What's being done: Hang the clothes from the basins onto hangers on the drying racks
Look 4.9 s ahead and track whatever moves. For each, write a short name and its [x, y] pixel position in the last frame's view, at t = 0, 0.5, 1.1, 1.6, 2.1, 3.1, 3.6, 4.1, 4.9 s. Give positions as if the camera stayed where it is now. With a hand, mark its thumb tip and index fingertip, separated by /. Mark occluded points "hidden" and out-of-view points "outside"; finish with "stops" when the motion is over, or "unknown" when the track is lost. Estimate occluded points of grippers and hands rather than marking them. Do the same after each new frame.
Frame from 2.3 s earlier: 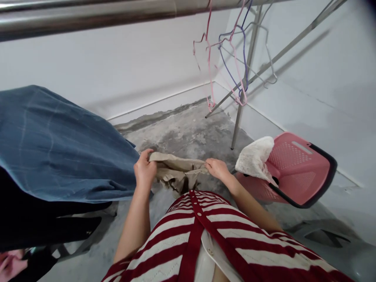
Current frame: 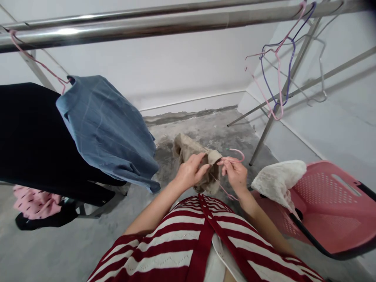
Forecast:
khaki collared shirt: [197, 161] [213, 174] [188, 170] [190, 165] [201, 166] [201, 162] [203, 157] [203, 163] [208, 168]
pink hanger: [220, 168] [238, 168] [219, 162] [194, 151] [204, 151] [197, 146] [184, 146] [184, 148] [226, 150]
left hand: [203, 165]/[205, 157] [211, 163]/[209, 159] [194, 157]/[191, 155] [173, 153]/[172, 151] [183, 154]/[184, 153] [176, 151]/[177, 148] [176, 153]/[176, 149] [175, 153]/[178, 149] [176, 161]/[175, 150]
right hand: [224, 161]/[219, 162] [235, 165]/[229, 166] [215, 174]/[214, 163] [225, 157]/[224, 155] [243, 156]/[244, 156] [240, 155]/[240, 154] [244, 165]/[244, 154] [258, 159]/[258, 148] [251, 160]/[245, 161]

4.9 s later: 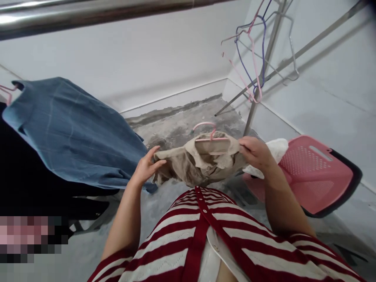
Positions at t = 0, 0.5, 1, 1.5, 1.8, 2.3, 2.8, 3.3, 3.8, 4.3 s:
khaki collared shirt: [199, 161] [200, 161] [201, 163] [197, 163] [192, 159] [193, 162] [201, 156] [184, 150] [147, 132] [135, 115]
pink hanger: [212, 140] [209, 140] [205, 145] [203, 145] [179, 137] [199, 144] [215, 132] [169, 115] [95, 46] [106, 53]
left hand: [165, 160]/[163, 149] [162, 152]/[163, 143] [185, 152]/[189, 150] [187, 153]/[189, 147] [167, 142]/[168, 140] [183, 148]/[185, 146] [139, 151]/[139, 147] [164, 179]/[168, 178] [146, 190]/[152, 188] [136, 204]/[142, 200]
right hand: [237, 146]/[232, 148] [236, 146]/[232, 148] [226, 149]/[222, 153] [222, 149]/[218, 152] [235, 149]/[236, 149] [232, 152]/[228, 149] [231, 149]/[229, 149] [186, 142]/[190, 141] [106, 101]/[123, 101] [137, 105]/[144, 105]

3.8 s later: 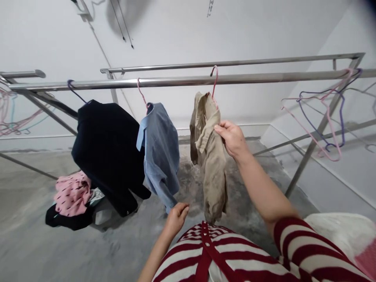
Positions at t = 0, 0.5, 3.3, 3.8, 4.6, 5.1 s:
khaki collared shirt: [210, 153] [264, 139] stops
white lace top: [341, 233] [341, 233] hidden [233, 212] [260, 198] [254, 205]
left hand: [188, 206]/[191, 207] [172, 217]/[176, 216] unknown
right hand: [213, 126]/[217, 128] [219, 131]/[219, 132] [315, 222]/[304, 219] [296, 189]/[287, 185] [286, 191]/[291, 196] [301, 212]/[291, 203]

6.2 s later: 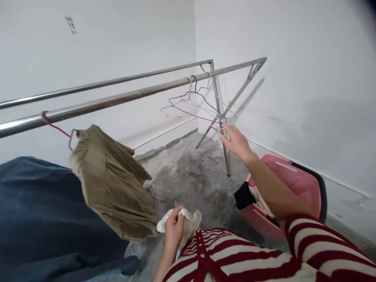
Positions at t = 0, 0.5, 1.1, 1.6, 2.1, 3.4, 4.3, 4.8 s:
white lace top: [183, 225] [184, 230] [184, 207] [179, 187] [189, 193] [192, 211] [197, 202] [193, 207]
pink hanger: [191, 112] [190, 111] [210, 183] [227, 192] [217, 194] [198, 193] [192, 195] [188, 195]
left hand: [182, 212]/[184, 208] [176, 219]/[177, 216] [173, 179]/[170, 179] [168, 167]/[168, 170] [198, 180]/[195, 180] [181, 197]/[178, 195] [177, 200]/[177, 196] [172, 202]/[175, 196]
right hand: [221, 136]/[220, 126] [199, 117]/[198, 116] [220, 178]/[218, 178] [242, 196]/[238, 194] [223, 193]/[220, 191] [209, 195]/[206, 190] [227, 179]/[227, 178] [227, 181]/[226, 179]

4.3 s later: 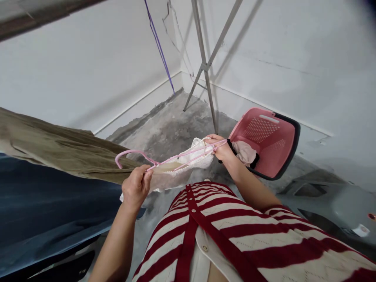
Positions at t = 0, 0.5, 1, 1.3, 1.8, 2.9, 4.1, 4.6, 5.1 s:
white lace top: [173, 168] [170, 174] [179, 171] [178, 172] [183, 163] [184, 168] [181, 147] [152, 136] [133, 124]
pink hanger: [164, 164] [161, 164] [169, 167] [166, 161] [147, 166] [159, 160] [173, 114] [101, 79] [85, 77]
left hand: [149, 171]/[150, 167] [145, 174]/[145, 168] [156, 182]/[160, 173] [155, 174]/[156, 166] [140, 178]/[141, 171] [146, 168]/[149, 161] [142, 174]/[146, 173] [157, 193]/[161, 191] [154, 194]/[159, 193]
right hand: [205, 141]/[206, 140] [206, 143]/[206, 141] [210, 138]/[208, 136] [210, 139]/[207, 137] [218, 137]/[217, 128] [212, 142]/[210, 143] [197, 139]/[200, 139] [118, 125]/[129, 122] [104, 124]/[113, 121]

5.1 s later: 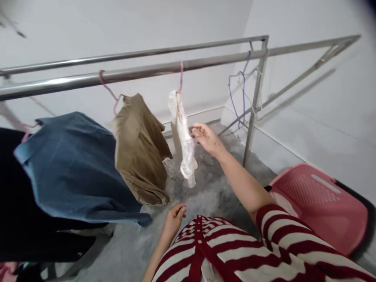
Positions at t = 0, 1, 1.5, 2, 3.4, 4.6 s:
small plain white garment: hidden hidden hidden hidden [231, 190] [267, 193]
left hand: [186, 206]/[186, 208] [228, 204]/[221, 204] [234, 201]/[226, 202] [230, 196]/[227, 195] [218, 169]/[220, 171] [223, 180]/[220, 178]

